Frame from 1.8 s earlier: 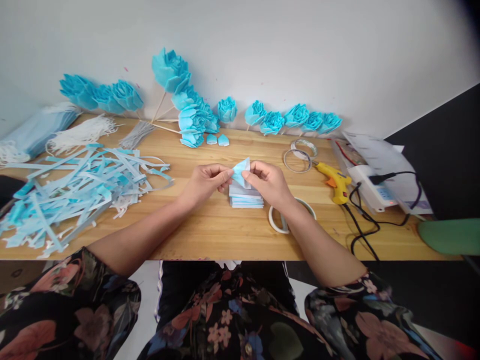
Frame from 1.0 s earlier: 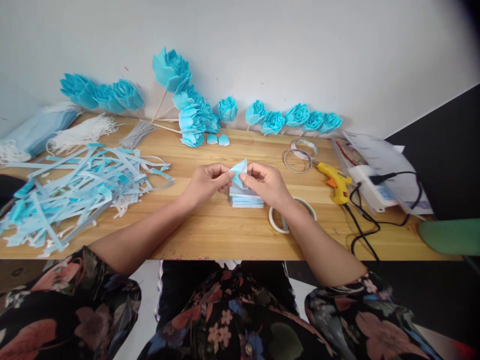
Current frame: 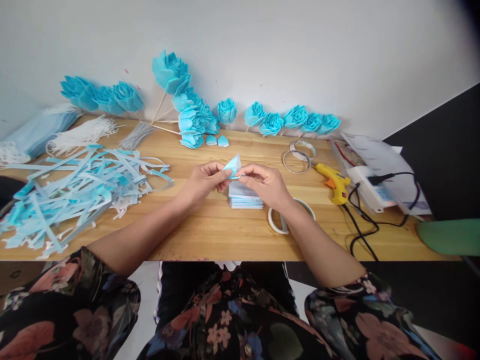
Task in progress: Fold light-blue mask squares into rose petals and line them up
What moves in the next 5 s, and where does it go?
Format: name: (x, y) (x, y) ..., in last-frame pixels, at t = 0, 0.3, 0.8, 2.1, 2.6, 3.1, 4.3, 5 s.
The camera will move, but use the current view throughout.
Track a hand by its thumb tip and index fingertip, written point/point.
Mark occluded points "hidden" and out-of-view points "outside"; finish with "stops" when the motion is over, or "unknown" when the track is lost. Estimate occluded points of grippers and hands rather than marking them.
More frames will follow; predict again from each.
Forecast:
light-blue mask square (petal): (233, 167) (234, 167) (234, 168) (235, 171) (239, 170) (235, 170) (230, 184) (236, 183)
left hand: (235, 171)/(228, 180) (238, 172)/(229, 181) (239, 173)/(229, 182) (241, 181)/(231, 186) (239, 181)/(233, 183) (240, 179)/(230, 187) (241, 190)/(234, 193) (245, 187)/(232, 193)
right hand: (237, 179)/(235, 178) (237, 177)/(239, 177) (236, 179)/(237, 183) (237, 176)/(242, 181) (241, 172)/(246, 178) (237, 175)/(244, 182) (235, 182)/(231, 181) (244, 179)/(235, 181)

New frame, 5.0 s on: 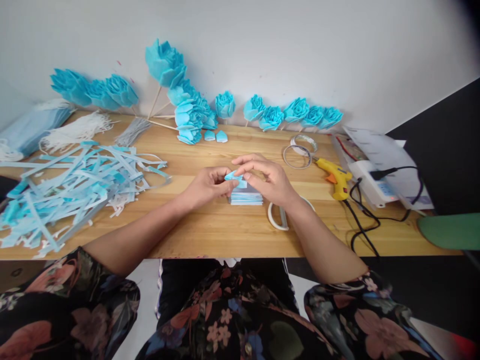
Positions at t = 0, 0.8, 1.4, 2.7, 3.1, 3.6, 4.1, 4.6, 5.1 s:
light-blue mask square (petal): (235, 179) (237, 171) (239, 169) (235, 178) (236, 178) (233, 175) stops
left hand: (244, 183)/(231, 189) (242, 179)/(229, 188) (237, 168)/(230, 179) (240, 176)/(231, 186) (241, 175)/(232, 187) (237, 174)/(229, 182) (240, 174)/(229, 183) (239, 175)/(230, 179) (239, 179)/(228, 179)
right hand: (243, 175)/(234, 177) (236, 175)/(235, 151) (239, 170)/(236, 151) (245, 170)/(231, 172) (245, 170)/(228, 172) (242, 165)/(233, 157) (236, 174)/(245, 182) (237, 174)/(244, 181) (252, 157)/(255, 168)

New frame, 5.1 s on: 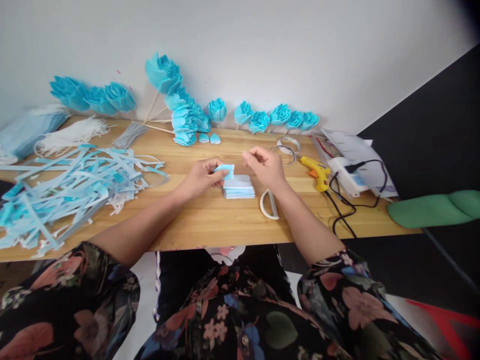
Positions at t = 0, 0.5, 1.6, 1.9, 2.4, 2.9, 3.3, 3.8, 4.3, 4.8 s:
left hand: (234, 173)/(224, 175) (228, 167)/(221, 170) (225, 166)/(218, 170) (225, 167)/(218, 171) (233, 170)/(225, 177) (234, 174)/(227, 179) (232, 172)/(227, 176) (230, 171)/(227, 175) (232, 170)/(227, 174) (231, 167)/(228, 176)
right hand: (244, 154)/(247, 164) (277, 157)/(274, 163) (266, 175)/(265, 176) (271, 174)/(270, 176) (246, 161)/(242, 164) (237, 172)/(230, 171) (233, 172)/(228, 172) (235, 170)/(231, 171) stops

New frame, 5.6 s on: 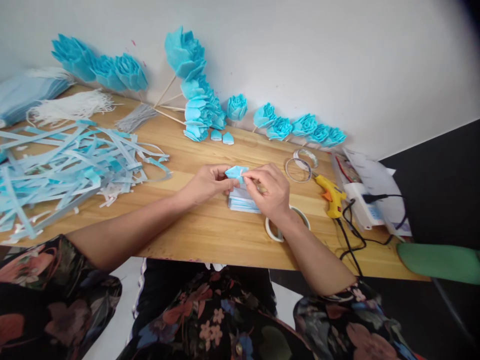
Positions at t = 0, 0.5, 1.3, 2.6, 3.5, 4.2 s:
left hand: (244, 184)/(239, 183) (242, 179)/(236, 187) (240, 175)/(235, 185) (242, 180)/(233, 185) (241, 179)/(232, 189) (239, 177)/(233, 192)
right hand: (247, 178)/(243, 179) (247, 178)/(243, 179) (248, 182)/(236, 175) (288, 184)/(283, 184) (293, 184)/(288, 186) (254, 179)/(250, 181)

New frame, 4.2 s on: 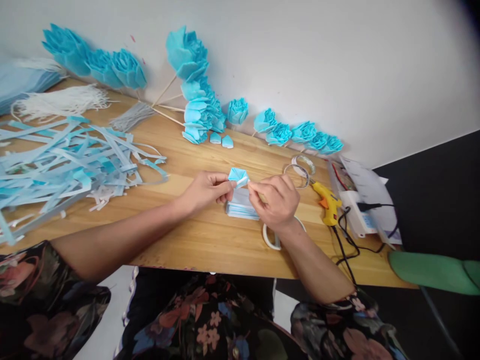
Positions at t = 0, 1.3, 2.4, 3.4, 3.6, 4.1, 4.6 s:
light-blue mask square (petal): (239, 177) (242, 182) (240, 184) (240, 181) (241, 182) (244, 188) (244, 189)
left hand: (238, 184)/(231, 198) (242, 189)/(229, 201) (242, 190)/(231, 197) (244, 189)/(230, 193) (242, 188)/(230, 195) (245, 193)/(233, 203) (246, 194)/(231, 205)
right hand: (253, 186)/(249, 188) (246, 189)/(245, 170) (251, 188)/(247, 168) (280, 193)/(277, 195) (288, 188)/(284, 189) (260, 188)/(255, 187) (262, 189)/(254, 187)

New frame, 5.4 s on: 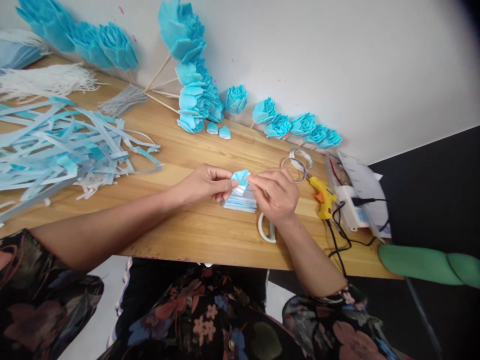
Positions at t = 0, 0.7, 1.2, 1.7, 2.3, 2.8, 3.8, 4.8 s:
left hand: (242, 185)/(228, 198) (244, 181)/(229, 197) (243, 182)/(227, 196) (241, 187)/(232, 191) stops
right hand: (252, 182)/(244, 180) (247, 183)/(241, 182) (250, 181)/(247, 162) (241, 185)/(241, 164) (247, 182)/(246, 165) (252, 177)/(247, 180) (251, 180)/(243, 181) (241, 184)/(240, 190)

